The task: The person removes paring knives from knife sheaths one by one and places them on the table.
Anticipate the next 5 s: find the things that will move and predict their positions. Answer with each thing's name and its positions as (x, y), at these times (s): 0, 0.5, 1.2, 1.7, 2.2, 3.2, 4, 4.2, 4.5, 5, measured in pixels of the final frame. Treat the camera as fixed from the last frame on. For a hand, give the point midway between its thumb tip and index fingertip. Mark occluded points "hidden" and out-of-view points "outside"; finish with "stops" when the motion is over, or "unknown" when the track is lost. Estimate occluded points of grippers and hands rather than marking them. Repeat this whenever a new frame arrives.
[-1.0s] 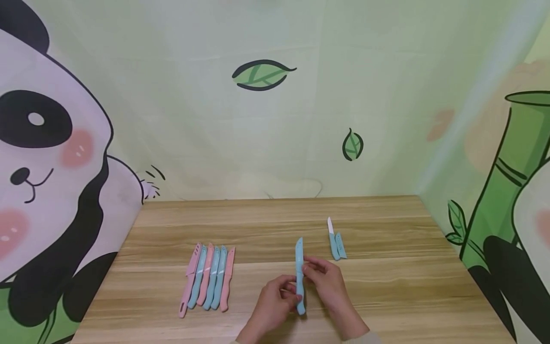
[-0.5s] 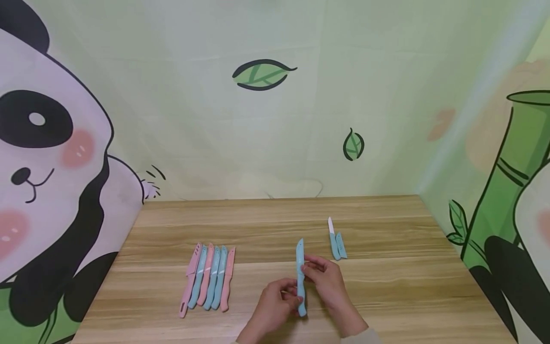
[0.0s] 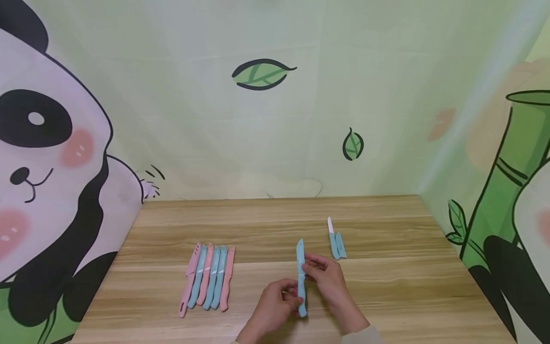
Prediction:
blue knife sheath: (300, 257) (299, 255) (299, 252) (299, 251) (299, 250) (300, 245) (301, 239) (301, 237) (302, 234) (302, 232)
right hand: (297, 253) (296, 251) (297, 249) (297, 249) (297, 248) (297, 243) (298, 237) (298, 235) (298, 232) (299, 230)

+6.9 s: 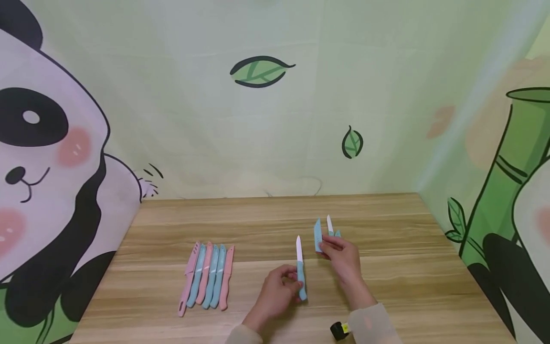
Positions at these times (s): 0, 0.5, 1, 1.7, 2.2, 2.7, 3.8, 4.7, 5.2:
blue-handled paring knife: (300, 269) (304, 254) (308, 246) (309, 241) stops
blue knife sheath: (318, 235) (322, 244) (317, 249) stops
left hand: (297, 269) (301, 254) (305, 248) (305, 244) (304, 244) (301, 245) (279, 261) (233, 271) (232, 274)
right hand: (314, 235) (318, 244) (314, 247) (313, 244) (311, 247) (312, 245) (284, 259) (249, 279) (239, 288)

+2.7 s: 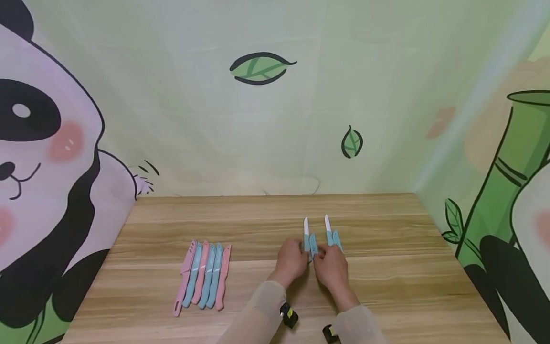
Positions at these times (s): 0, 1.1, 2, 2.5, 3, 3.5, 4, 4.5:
left hand: (299, 245) (277, 261) (230, 271) (229, 273) (231, 273) (231, 272) (230, 270) (227, 272)
right hand: (310, 244) (281, 259) (246, 279) (236, 288) (233, 290) (236, 288) stops

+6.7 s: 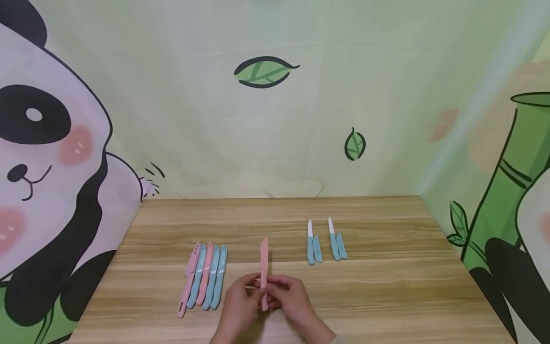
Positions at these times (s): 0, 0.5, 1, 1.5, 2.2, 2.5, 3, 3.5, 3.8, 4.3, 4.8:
pink-handled paring knife: (264, 281) (275, 279) (286, 279) (291, 279) (293, 279) (293, 280) (294, 280) (293, 280) (293, 281) (293, 283) (292, 285)
pink knife sheath: (265, 254) (276, 253) (287, 252) (292, 253) (293, 252) (293, 253) (294, 253) (293, 253) stops
left hand: (262, 273) (272, 273) (283, 274) (287, 274) (289, 273) (290, 273) (290, 274) (289, 275) (288, 273) (285, 253) (287, 248)
right hand: (263, 273) (274, 272) (283, 272) (287, 272) (289, 272) (289, 272) (289, 273) (289, 273) stops

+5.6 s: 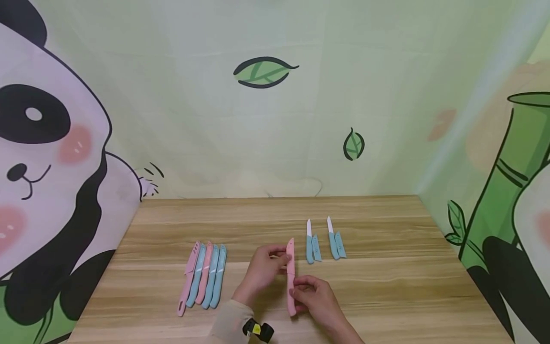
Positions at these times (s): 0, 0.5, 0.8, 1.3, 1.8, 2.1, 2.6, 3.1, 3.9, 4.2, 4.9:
pink-handled paring knife: (291, 284) (291, 284) (291, 284) (290, 284) (291, 286) (291, 287) (291, 288) (291, 290) (290, 299) (290, 303) (290, 309)
right hand: (286, 277) (286, 279) (287, 279) (285, 279) (286, 282) (286, 281) (285, 283) (285, 287) (285, 295) (285, 299) (285, 307)

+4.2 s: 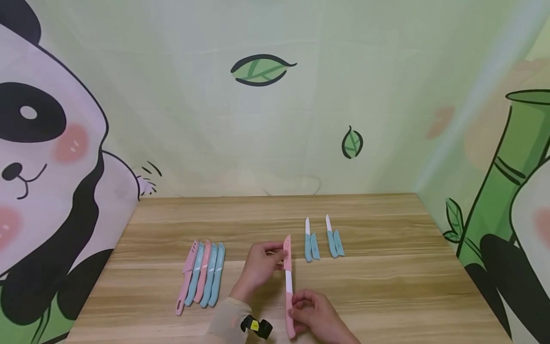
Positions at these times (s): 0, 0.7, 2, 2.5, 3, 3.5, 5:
pink-handled paring knife: (289, 301) (288, 308) (294, 283) (292, 260) (289, 249) (287, 243) (286, 240)
pink knife sheath: (288, 253) (287, 251) (276, 245) (274, 247) (275, 247) (276, 247) (280, 246)
left hand: (283, 242) (282, 241) (271, 235) (270, 243) (270, 244) (271, 243) (276, 240)
right hand: (284, 297) (283, 306) (288, 280) (288, 259) (285, 251) (283, 244) (283, 240)

